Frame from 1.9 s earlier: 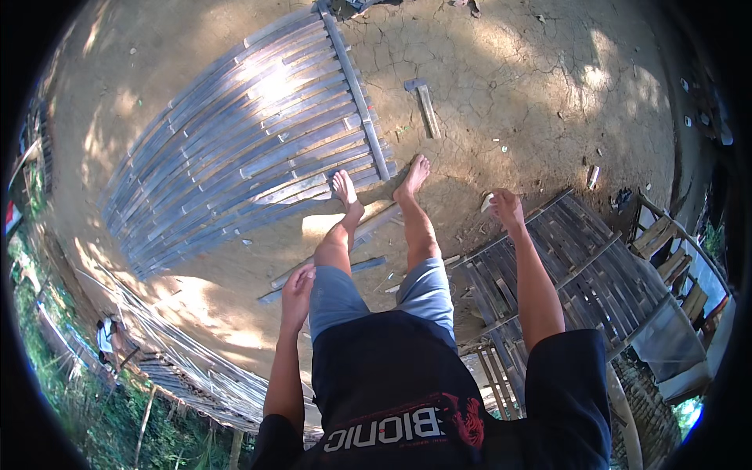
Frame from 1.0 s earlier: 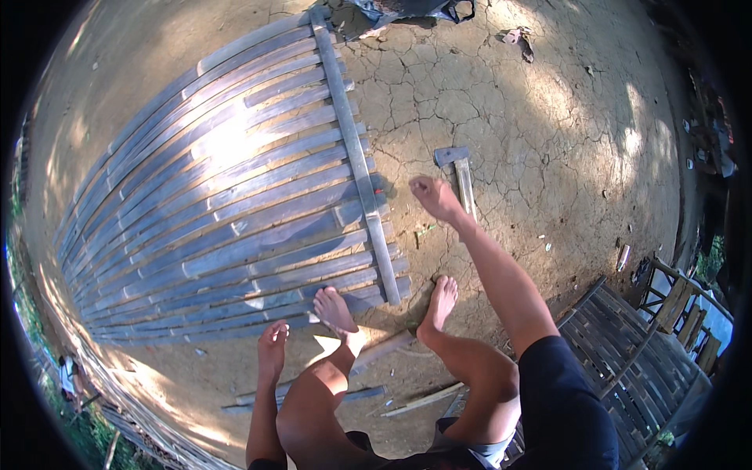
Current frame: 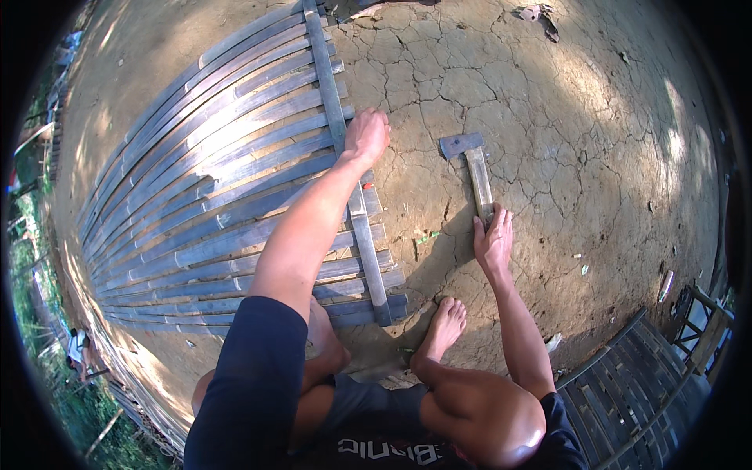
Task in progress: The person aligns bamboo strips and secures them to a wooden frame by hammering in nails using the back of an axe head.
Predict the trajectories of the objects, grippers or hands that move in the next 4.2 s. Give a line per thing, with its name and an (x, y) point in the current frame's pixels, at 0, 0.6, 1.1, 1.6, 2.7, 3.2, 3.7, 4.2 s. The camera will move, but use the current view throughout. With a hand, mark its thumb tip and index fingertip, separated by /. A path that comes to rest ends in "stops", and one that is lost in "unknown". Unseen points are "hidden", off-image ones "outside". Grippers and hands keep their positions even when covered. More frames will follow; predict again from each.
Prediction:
axe with wooden handle: (478, 176) (453, 199) (420, 214) (435, 212) (400, 221) (387, 220) (382, 218) (388, 216)
small metal nail: hidden (424, 242) (406, 255) (358, 206) stops
left hand: (385, 131)/(384, 124) (419, 250)/(418, 247) (400, 260)/(399, 251) (357, 207)/(355, 200) stops
right hand: (479, 218)/(496, 203) (429, 240)/(427, 244) (410, 250)/(409, 251) (436, 246)/(440, 244) (419, 256)/(425, 236) (410, 251)/(416, 229) stops

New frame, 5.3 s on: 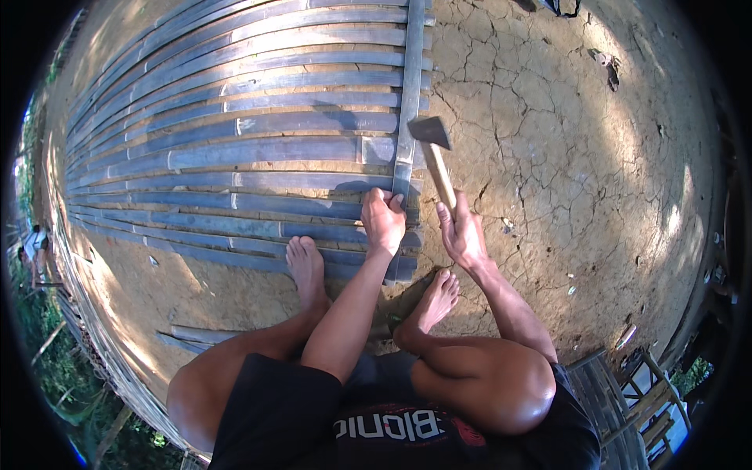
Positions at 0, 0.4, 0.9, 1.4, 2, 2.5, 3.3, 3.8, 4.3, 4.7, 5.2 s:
axe with wooden handle: (437, 166) (465, 197) (436, 171) (466, 170) (521, 186) stops
left hand: (397, 196)/(389, 197) (398, 196)/(390, 198) (399, 195)/(390, 196) (402, 192)/(391, 194) (376, 190)/(377, 171) (378, 190)/(377, 170) (381, 191)/(379, 170) (378, 186)/(378, 168) (374, 215)/(376, 196) stops
right hand: (444, 207)/(454, 192) (441, 215)/(450, 202) (437, 205)/(446, 194) (461, 207)/(466, 205) (382, 241)/(413, 228) (383, 242)/(408, 226) (385, 242)/(411, 229) (391, 238)/(412, 232) (423, 218)/(428, 217) stops

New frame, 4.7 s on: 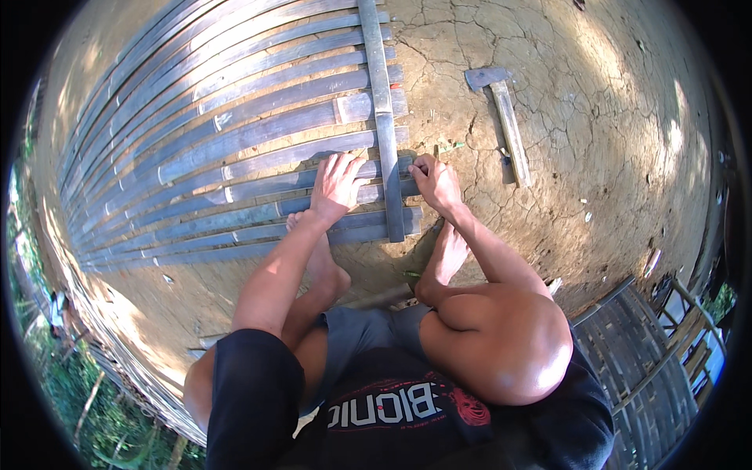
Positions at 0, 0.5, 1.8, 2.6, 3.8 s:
left hand: (363, 179)/(364, 158) (362, 180)/(362, 158) (362, 183)/(361, 160) (349, 161)/(348, 138) (342, 154)/(343, 133)
right hand: (412, 167)/(416, 167) (410, 168)/(415, 169) (411, 169)/(416, 168) (412, 139)/(416, 138) (408, 138)/(411, 137)

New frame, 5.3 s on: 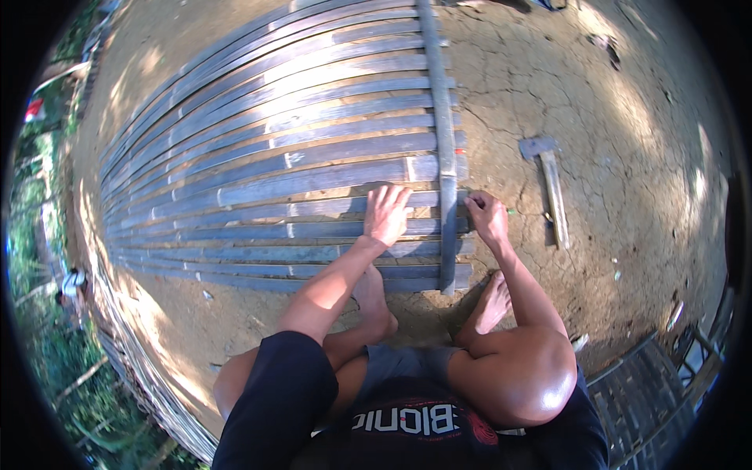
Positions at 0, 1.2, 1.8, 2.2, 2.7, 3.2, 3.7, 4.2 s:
long grey bamboo strip: (270, 211) (288, 208) stops
left hand: (408, 209)/(410, 189) (407, 208)/(407, 188) (409, 211)/(408, 193) (425, 243)/(423, 223) (413, 259)/(417, 238) (409, 260)/(415, 239) (376, 214)/(372, 194) (368, 210)/(369, 192)
right hand: (467, 199)/(470, 198) (471, 194)/(472, 194) (538, 200)/(534, 199) (476, 241)/(478, 240) (469, 247)/(472, 248) (469, 247)/(471, 246) (468, 208)/(471, 183) (465, 205)/(463, 185)

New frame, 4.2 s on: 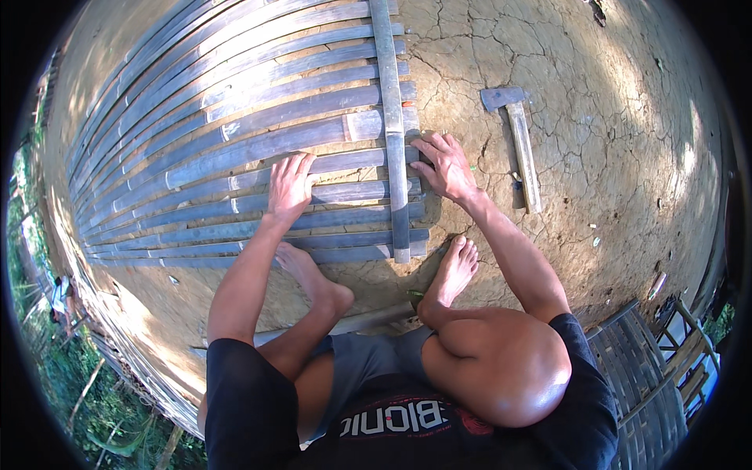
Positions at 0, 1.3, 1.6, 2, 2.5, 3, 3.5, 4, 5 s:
left hand: (312, 175)/(311, 155) (312, 174)/(313, 153) (314, 173)/(314, 153) (314, 174)/(316, 150) (320, 172)/(315, 151) (397, 115)/(386, 84) (361, 120)/(353, 96) (372, 110)/(365, 87) (407, 77)/(380, 37)
right hand: (419, 163)/(416, 140) (417, 159)/(416, 137) (419, 161)/(417, 140) (419, 161)/(418, 139) (421, 162)/(421, 140) (423, 164)/(423, 141) (416, 163)/(415, 142) (417, 164)/(417, 142) (477, 50)/(475, 46)

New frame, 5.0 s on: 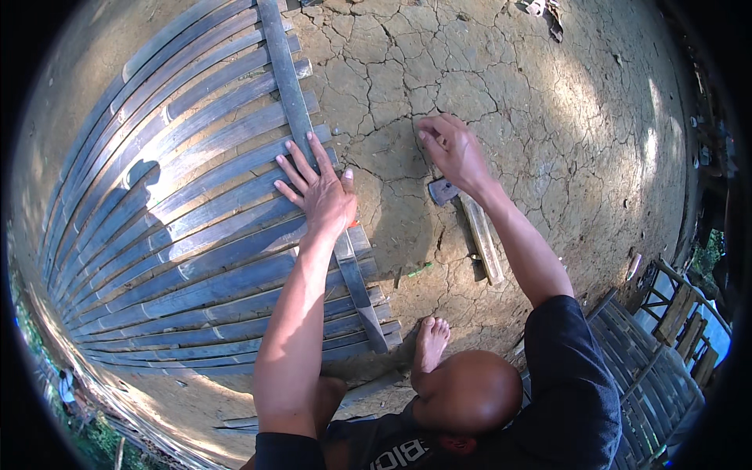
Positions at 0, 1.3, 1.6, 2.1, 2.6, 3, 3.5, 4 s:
small metal nail: hidden hidden hidden hidden hidden (417, 111) (460, 264) (382, 290)
left hand: (347, 173)/(307, 134) (365, 300)/(356, 280) (363, 300)/(354, 280) (368, 308)/(353, 281) (370, 306)/(354, 281) (376, 298)/(362, 272) (377, 287)/(367, 259) (364, 292)/(363, 270)
right hand: (421, 131)/(418, 122) (404, 116)/(399, 103) (398, 102)/(397, 94) (402, 111)/(398, 100) (396, 124)/(398, 116) (417, 119)/(422, 113) (462, 270)/(466, 250) (384, 287)/(385, 284)

